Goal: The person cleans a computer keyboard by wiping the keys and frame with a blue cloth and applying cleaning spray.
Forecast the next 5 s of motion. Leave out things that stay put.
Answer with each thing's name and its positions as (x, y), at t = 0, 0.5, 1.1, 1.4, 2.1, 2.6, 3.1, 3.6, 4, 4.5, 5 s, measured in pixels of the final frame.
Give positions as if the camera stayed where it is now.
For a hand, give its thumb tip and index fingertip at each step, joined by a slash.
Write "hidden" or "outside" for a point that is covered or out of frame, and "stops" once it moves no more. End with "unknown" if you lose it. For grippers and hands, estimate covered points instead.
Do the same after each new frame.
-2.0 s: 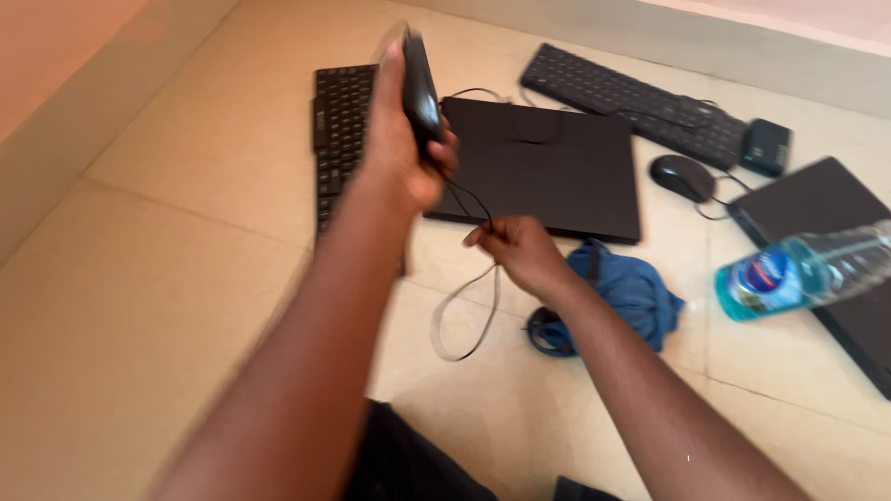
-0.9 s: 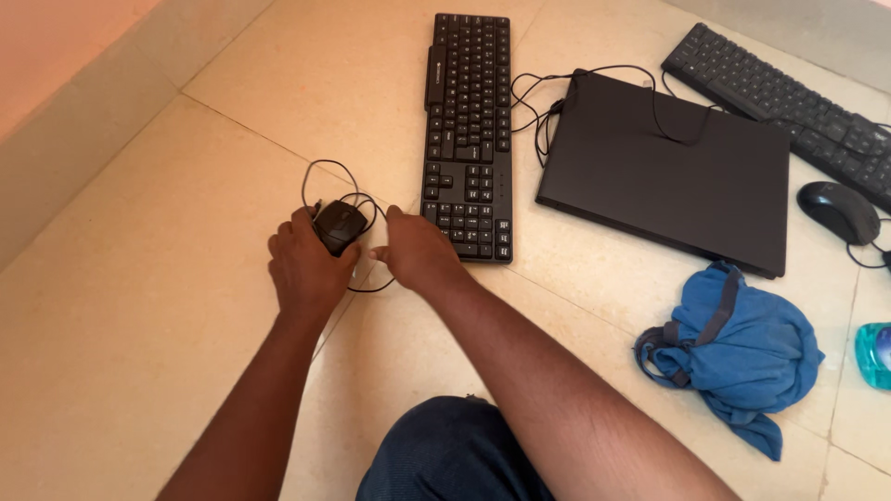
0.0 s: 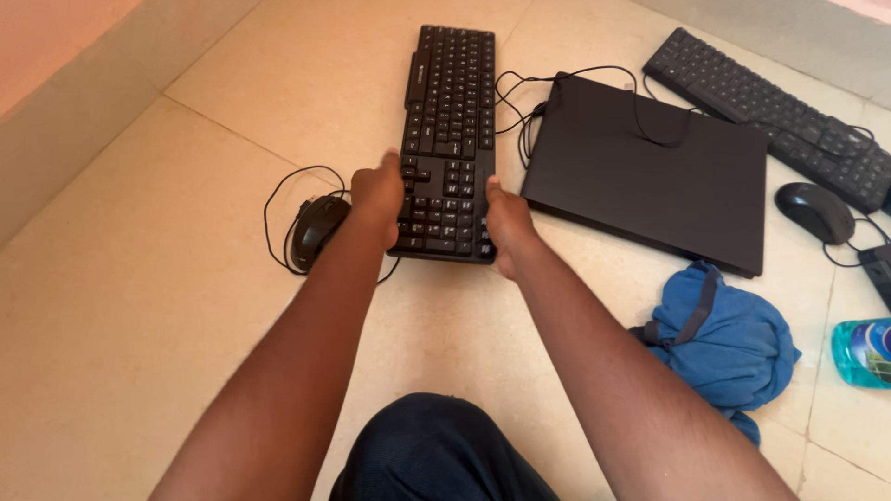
black keyboard with white lettering: (450, 139) (500, 147) (513, 178) (529, 165) (572, 282) (561, 269) (553, 286) (563, 305) (559, 291) (564, 276) (578, 281)
blue cloth: (724, 341) (724, 341) (706, 358) (792, 360) (794, 320) (819, 308) (872, 351) (834, 348) (815, 334) (817, 349) outside
left hand: (395, 152)/(396, 178) (414, 109)/(477, 132) (456, 177)/(492, 139) (494, 162)/(520, 134) (517, 226)/(547, 223) (499, 248)/(532, 233) (536, 281)/(522, 312) (606, 380)/(567, 335) (637, 358)/(685, 291) (613, 375)/(662, 275) (634, 376)/(675, 267)
right hand: (490, 180)/(483, 196) (625, 203)/(595, 219) (699, 310)/(727, 304) (820, 331)/(836, 311) (708, 355)/(703, 333) (723, 314)/(720, 303) (751, 330)/(741, 312) (717, 357)/(689, 320) (716, 366)/(700, 324) (744, 404)/(782, 395) outside

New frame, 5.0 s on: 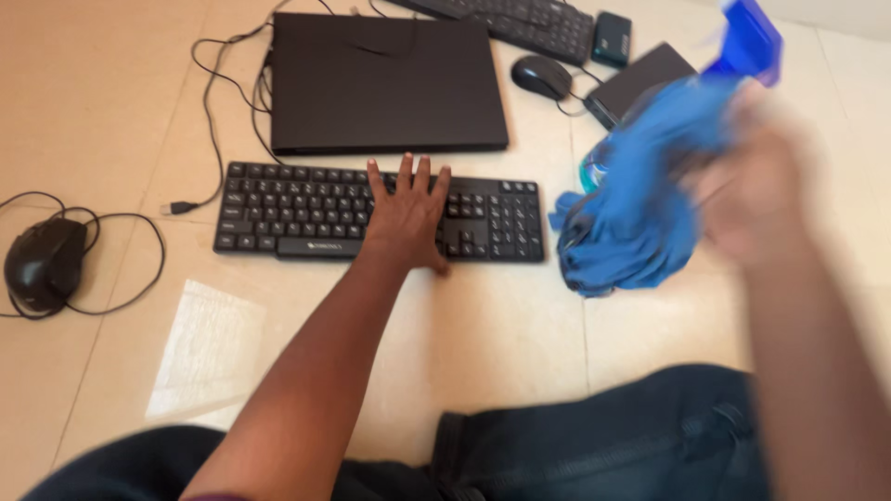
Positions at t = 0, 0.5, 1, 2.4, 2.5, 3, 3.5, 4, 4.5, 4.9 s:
black keyboard with white lettering: (379, 213) (383, 239) (381, 237) (378, 229) (381, 228) stops
blue cloth: (643, 195) (583, 209) (563, 206) (565, 208) (562, 205) (557, 204) (565, 206) (573, 216) (558, 205) (552, 204)
left hand: (443, 280)/(442, 168) (466, 271)/(414, 170) (437, 276)/(385, 182) (440, 265)/(423, 168) (441, 265)/(422, 168) (443, 266)/(416, 167) (443, 266)/(414, 167) (438, 275)/(402, 168) stops
right hand: (754, 88)/(701, 102) (518, 186)/(511, 181) (459, 190)/(461, 197) (476, 218)/(474, 212) (461, 220)/(464, 210) (440, 194)/(438, 189) (477, 212)/(466, 190) (477, 213)/(483, 182) (464, 190)/(443, 173) (455, 195)/(430, 177)

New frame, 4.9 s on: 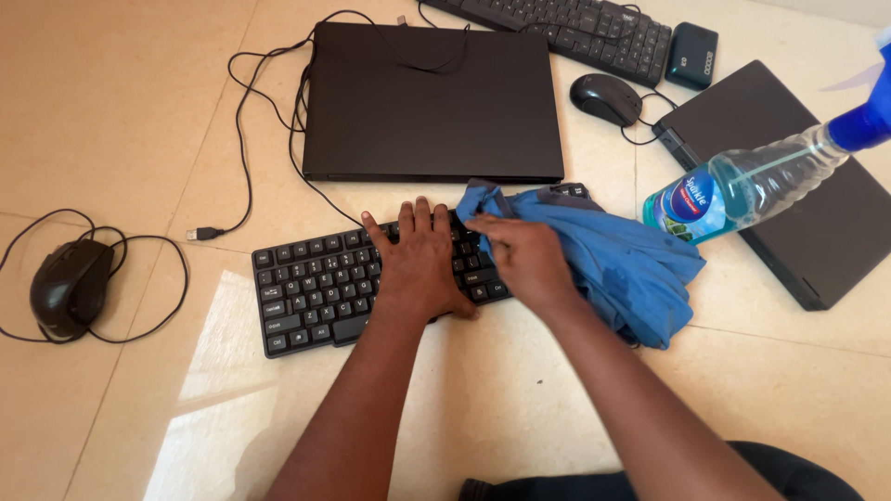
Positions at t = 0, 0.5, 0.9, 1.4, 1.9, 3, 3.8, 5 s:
blue cloth: (610, 260) (623, 260) (695, 234) (634, 277) (627, 270) (627, 271) (632, 271) (645, 301)
left hand: (470, 324)/(434, 208) (466, 329)/(437, 208) (447, 329)/(436, 208) (489, 332)/(476, 213) (494, 327)/(477, 211) (496, 330)/(475, 209) (499, 324)/(469, 207) (497, 325)/(468, 207)
right hand: (497, 238)/(470, 217) (517, 216)/(503, 197) (771, 129)/(772, 112) (545, 227)/(541, 199) (534, 232)/(514, 210) (518, 236)/(510, 225) (556, 246)/(525, 219) (549, 225)/(539, 219)

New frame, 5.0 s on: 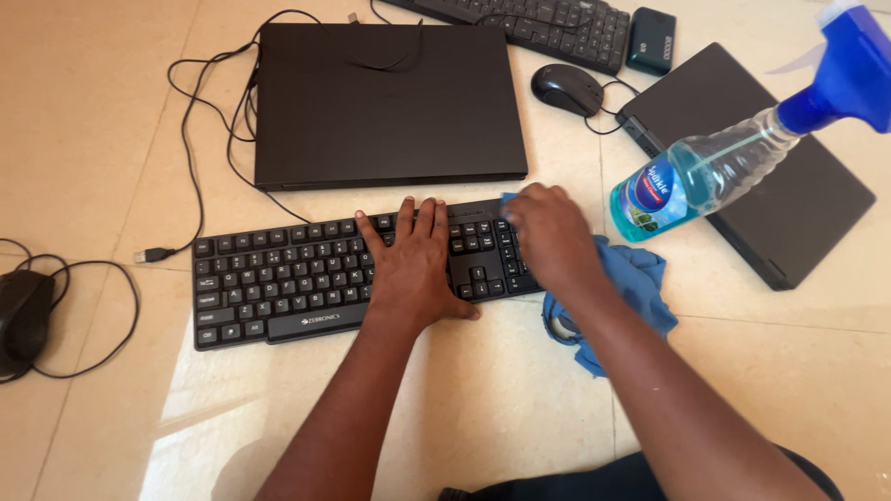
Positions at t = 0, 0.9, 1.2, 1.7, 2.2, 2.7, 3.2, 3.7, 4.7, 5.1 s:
black keyboard with white lettering: (376, 271) (376, 267) (375, 269) (374, 270) (377, 266) (375, 263) (372, 264) (379, 268) (434, 257) (443, 256)
blue cloth: (617, 289) (582, 289) (582, 293) (574, 291) (581, 282) (611, 289) (604, 287) (532, 273) (570, 300) (452, 298)
left hand: (470, 324)/(434, 203) (470, 319)/(433, 200) (468, 321)/(432, 202) (468, 320)/(435, 200) (479, 316)/(432, 199) (447, 313)/(400, 193) (447, 313)/(399, 196) (305, 208)/(267, 184) (247, 254)/(252, 250) (253, 256)/(255, 255)
right hand: (517, 217)/(507, 212) (488, 198)/(502, 188) (492, 220)/(493, 216) (490, 207)/(493, 200) (541, 162)/(544, 159) (484, 252)/(485, 242) (483, 248)/(484, 242) (518, 192)/(507, 173) (482, 249)/(485, 231) (293, 282)/(252, 255)

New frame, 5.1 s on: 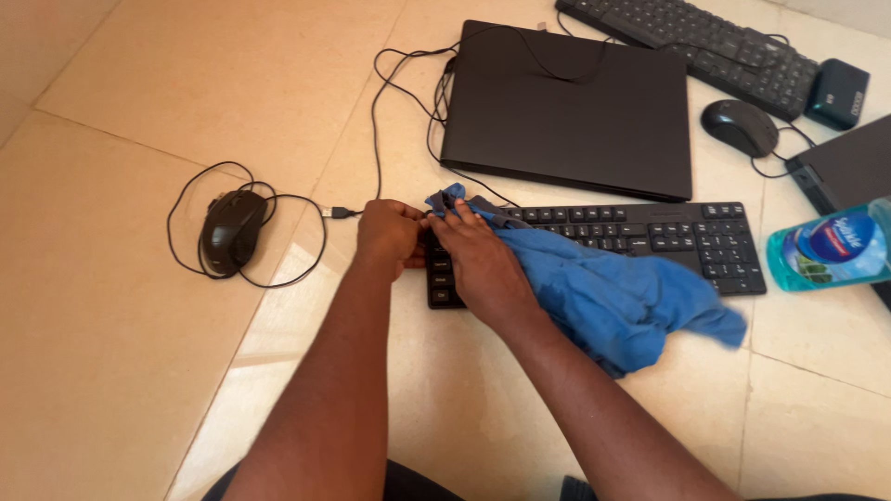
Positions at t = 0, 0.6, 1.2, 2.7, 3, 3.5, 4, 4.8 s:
black keyboard with white lettering: (592, 255) (592, 253) (582, 256) (579, 251) (571, 251) (571, 252) (577, 253) (570, 257)
blue cloth: (606, 292) (603, 291) (709, 327) (749, 410) stops
spray bottle with blue trigger: (842, 246) (842, 246) (842, 246) (609, 337) (582, 316) (632, 300) (698, 294) (831, 296)
left hand: (425, 221)/(426, 221) (419, 222)/(423, 221) (425, 218)/(425, 216) (412, 228)/(417, 216) (408, 227)/(415, 220) (407, 223)/(414, 220) (416, 229)/(422, 218) (412, 233)/(417, 223)
right hand: (465, 248)/(437, 218) (450, 245)/(432, 225) (660, 276)/(627, 248) (530, 315)/(512, 300) (491, 292)/(494, 282) (544, 270)/(539, 264) (608, 271)/(588, 257) (728, 256)/(714, 246)

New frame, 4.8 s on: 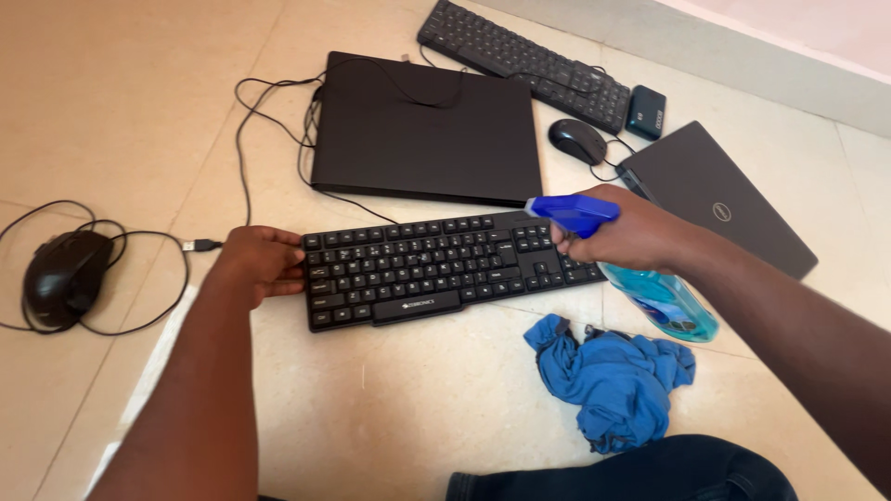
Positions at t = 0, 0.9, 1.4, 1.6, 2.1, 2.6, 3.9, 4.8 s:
black keyboard with white lettering: (457, 266) (458, 264) (456, 263) (456, 263) (460, 263) (463, 267) (473, 265) (491, 272)
blue cloth: (615, 379) (615, 379) (615, 379) (615, 379) (615, 379) (615, 379) (577, 302) (673, 330)
spray bottle with blue trigger: (640, 278) (708, 278) (750, 285) (767, 290) (758, 187) (718, 179) stops
left hand: (297, 256)/(303, 245) (305, 254)/(307, 243) (302, 251)/(305, 245) (303, 250)/(306, 244) (306, 247)/(317, 232) (300, 264)/(331, 243) (312, 242)/(317, 218) (409, 288)/(398, 258)
right hand: (566, 253)/(558, 245) (647, 257)/(624, 242) (689, 259)/(674, 246) (711, 264)/(683, 248) (765, 146)/(769, 106) (721, 140)/(735, 114) (638, 278)/(598, 272) (810, 303)/(742, 271)

